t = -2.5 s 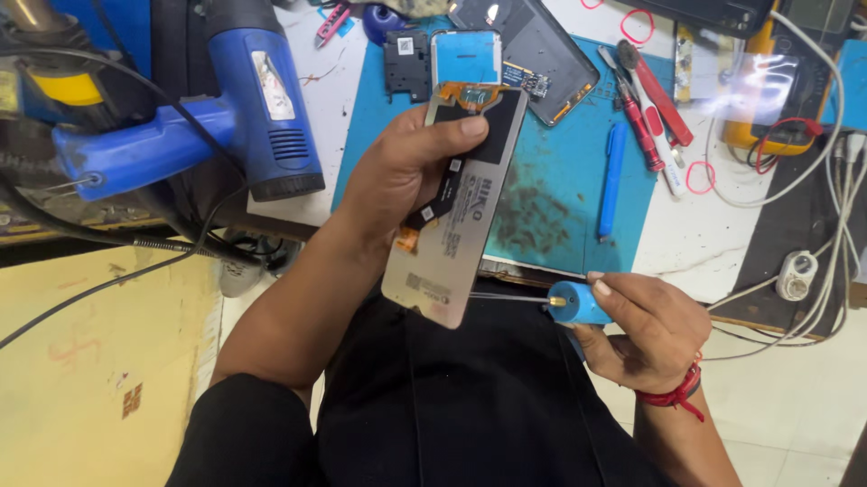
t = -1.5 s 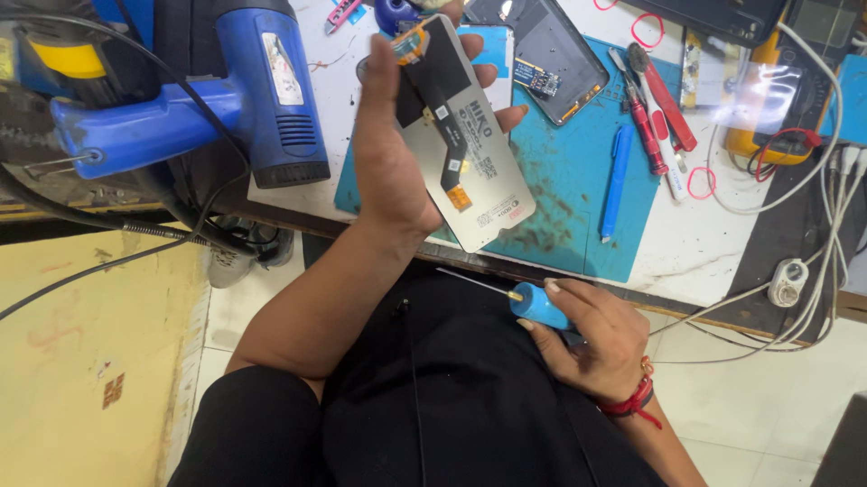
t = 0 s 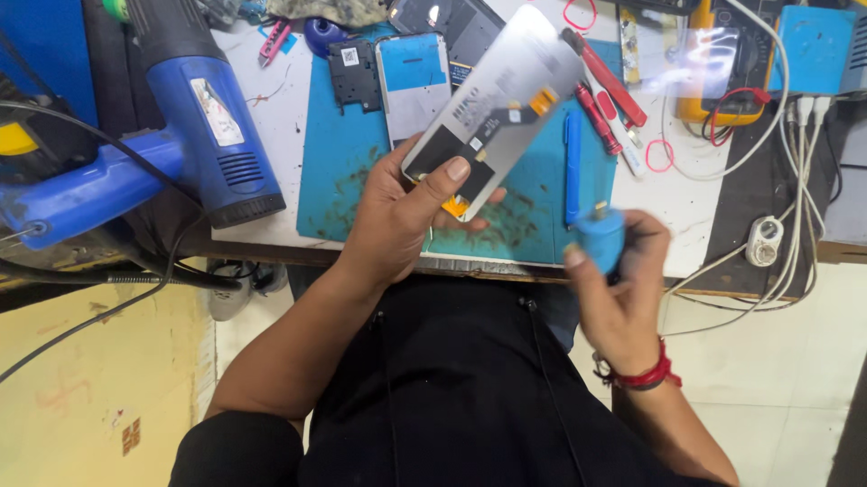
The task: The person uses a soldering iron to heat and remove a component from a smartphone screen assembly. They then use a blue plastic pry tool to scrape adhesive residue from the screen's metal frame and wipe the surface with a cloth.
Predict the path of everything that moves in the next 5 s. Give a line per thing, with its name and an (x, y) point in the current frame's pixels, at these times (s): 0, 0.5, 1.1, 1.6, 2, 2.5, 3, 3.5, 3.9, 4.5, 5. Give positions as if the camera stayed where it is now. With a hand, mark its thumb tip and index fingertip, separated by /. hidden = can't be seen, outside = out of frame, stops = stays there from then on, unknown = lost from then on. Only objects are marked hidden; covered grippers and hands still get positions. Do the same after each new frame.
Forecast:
smartphone screen assembly: (494, 111) (470, 92) (470, 89) (471, 91) (469, 90) (460, 98) (502, 120) (512, 128) (515, 129) (515, 124) (458, 149)
blue handheld tool with metal rod: (600, 243) (555, 267) (543, 260) (538, 257) (537, 256) (577, 240) (688, 155) stops
left hand: (458, 162)/(480, 144) (449, 151)/(448, 119) (440, 157)/(459, 128) (440, 156)/(461, 131) (438, 156)/(459, 131) (432, 159)/(455, 137) (448, 191)/(466, 179) (461, 205)/(471, 196) (468, 203)/(486, 195) (471, 206)/(479, 206) (448, 190)/(475, 180)
right hand: (573, 249)/(614, 216) (524, 272)/(563, 237) (518, 262)/(550, 233) (514, 257)/(546, 231) (513, 257)/(543, 233) (551, 237)/(591, 217) (489, 231)/(487, 215) (477, 231)/(468, 221) (479, 229)/(474, 229) (486, 226)/(477, 220) (525, 237)/(509, 219)

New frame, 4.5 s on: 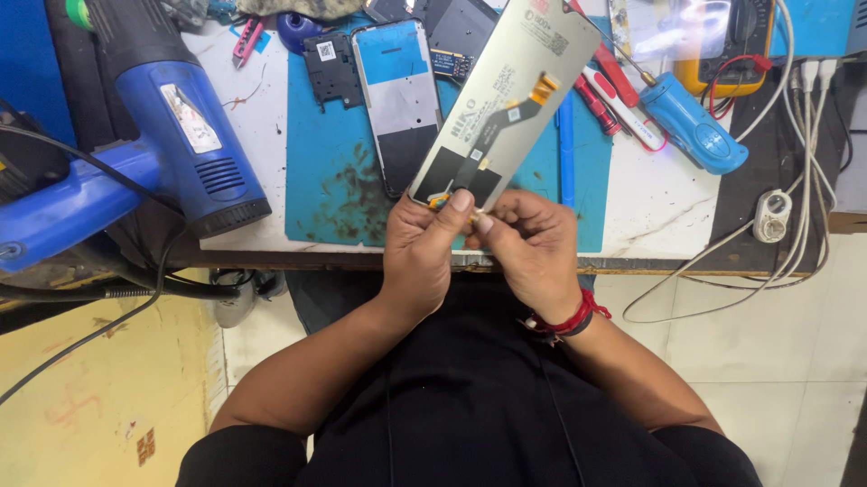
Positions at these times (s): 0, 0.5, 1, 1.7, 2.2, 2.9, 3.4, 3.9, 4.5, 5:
smartphone screen assembly: (505, 106) (447, 136) (452, 145) (501, 186) (530, 219) (538, 225) (542, 224) (553, 238) (573, 285) (574, 286)
left hand: (463, 196)/(473, 195) (439, 180)/(467, 168) (452, 195)/(477, 182) (483, 220)/(503, 215) (505, 245)/(508, 248) (511, 251)/(509, 261) (513, 251)/(513, 263) (519, 265)/(509, 287) (539, 323)/(527, 344) (541, 326)/(531, 345)
right hand: (483, 216)/(472, 210) (523, 225)/(505, 207) (496, 230)/(485, 218) (548, 196)/(560, 149) (620, 145)/(583, 163) (601, 158)/(598, 175) (622, 165)/(606, 147) (637, 186)/(624, 174) (651, 217)/(641, 208) (657, 223)/(645, 213)

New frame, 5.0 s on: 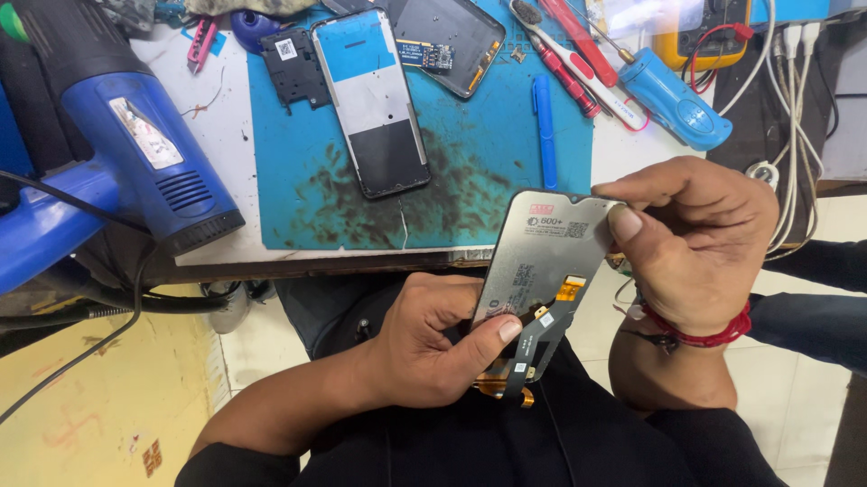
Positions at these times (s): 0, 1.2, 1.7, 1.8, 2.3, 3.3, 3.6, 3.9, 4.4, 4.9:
smartphone screen assembly: (542, 281) (544, 274) (543, 275) (543, 275) (532, 260) (508, 234) (503, 234) stops
left hand: (510, 325)/(503, 344) (509, 315)/(505, 331) (509, 314)/(504, 328) (508, 314)/(504, 330) (502, 298)/(479, 323) (482, 268)/(459, 292) (480, 266)/(462, 289) (479, 268)/(461, 292) stops
right hand: (623, 211)/(612, 200) (620, 208)/(614, 199) (621, 212)/(619, 197) (619, 212)/(619, 197) (608, 197)/(606, 177) (586, 174)/(567, 163) (571, 174)/(565, 155) (567, 174)/(560, 158) (566, 180)/(558, 162) (560, 182)/(553, 167)

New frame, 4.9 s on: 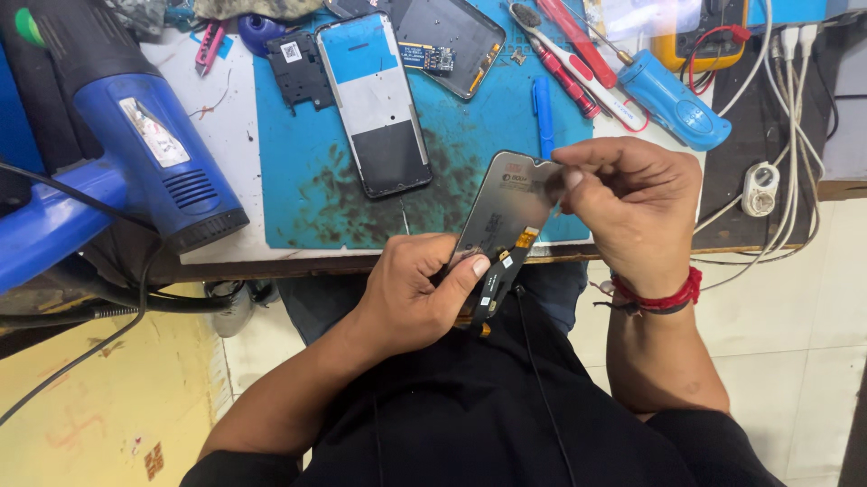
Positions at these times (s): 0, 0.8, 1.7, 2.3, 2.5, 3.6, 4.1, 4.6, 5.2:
smartphone screen assembly: (504, 227) (501, 237) (497, 232) (496, 253) (496, 257) (494, 256) stops
left hand: (481, 259)/(458, 283) (478, 266)/(453, 288) (476, 259)/(459, 279) (485, 248)/(479, 261) (487, 256)/(479, 266) (484, 254)/(469, 270) (484, 253)/(469, 269) (480, 249)/(468, 264) (482, 247)/(479, 256)
right hand: (566, 171)/(558, 156) (567, 182)/(559, 163) (563, 174)/(551, 159) (559, 188)/(560, 149) (548, 192)/(557, 150) (554, 178)/(599, 168) (590, 157)/(615, 156) (563, 164)/(586, 124) (547, 175)/(575, 148)

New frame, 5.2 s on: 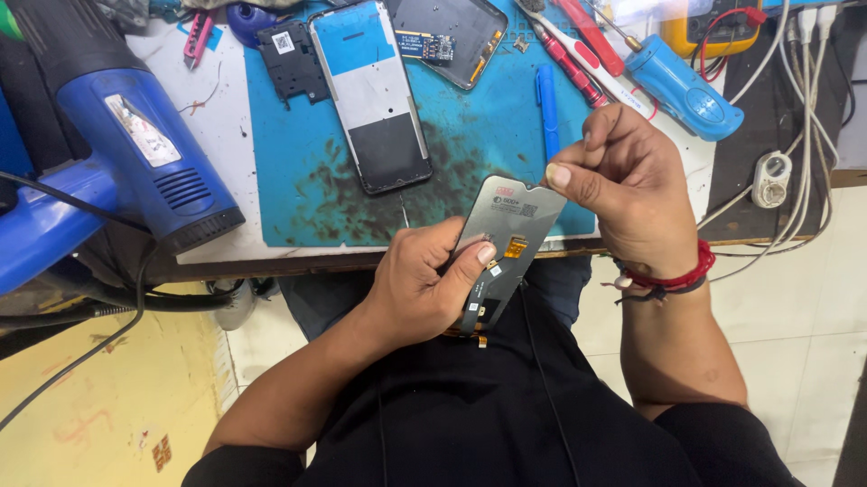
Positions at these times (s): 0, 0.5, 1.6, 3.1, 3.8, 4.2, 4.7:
smartphone screen assembly: (503, 250) (504, 250) (499, 252) (515, 274) (516, 270) (509, 265) (463, 223)
left hand: (490, 248)/(487, 257) (492, 248)/(488, 258) (487, 250)/(484, 257) (505, 273)/(505, 273) (506, 271)/(498, 277) (495, 259)/(501, 265) (493, 251)/(469, 154)
right hand: (559, 171)/(589, 142) (559, 166)/(578, 144) (565, 183)/(580, 149) (589, 220)/(580, 172) (592, 214)/(621, 199) (615, 172)/(617, 147) (502, 238)/(487, 227)

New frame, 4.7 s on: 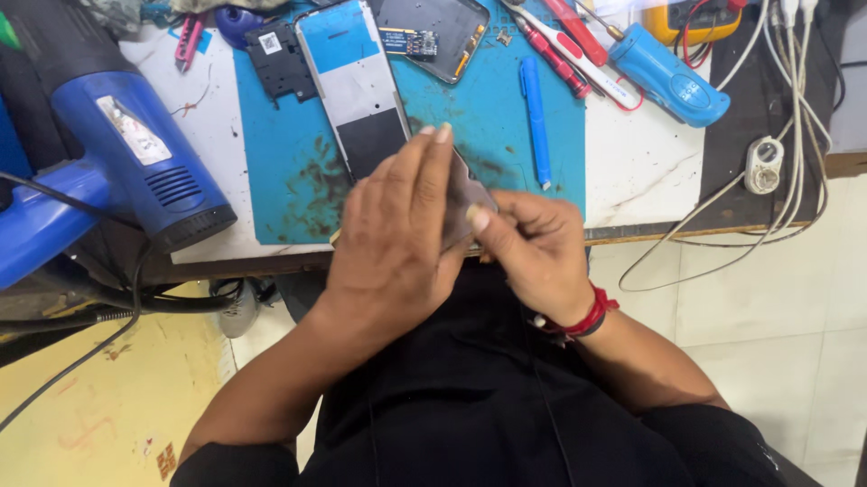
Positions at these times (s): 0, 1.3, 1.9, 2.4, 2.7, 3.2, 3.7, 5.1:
smartphone screen assembly: (440, 203) (312, 214) (346, 245) (421, 183) (415, 180) stops
blue handheld tool with metal rod: (668, 76) (584, 204) (488, 188) (583, 242) (567, 241) (564, 218) stops
left hand: (470, 229)/(438, 128) (375, 199)/(368, 125) (423, 249)/(361, 149) (490, 184)/(452, 103) (474, 194)/(468, 141) (476, 198)/(478, 142) (468, 195)/(476, 141) (464, 198)/(475, 142)
right hand: (482, 218)/(467, 208) (575, 175)/(564, 143) (454, 173)/(467, 139) (551, 253)/(591, 209) (543, 253)/(574, 215) (542, 228)/(567, 193) stops

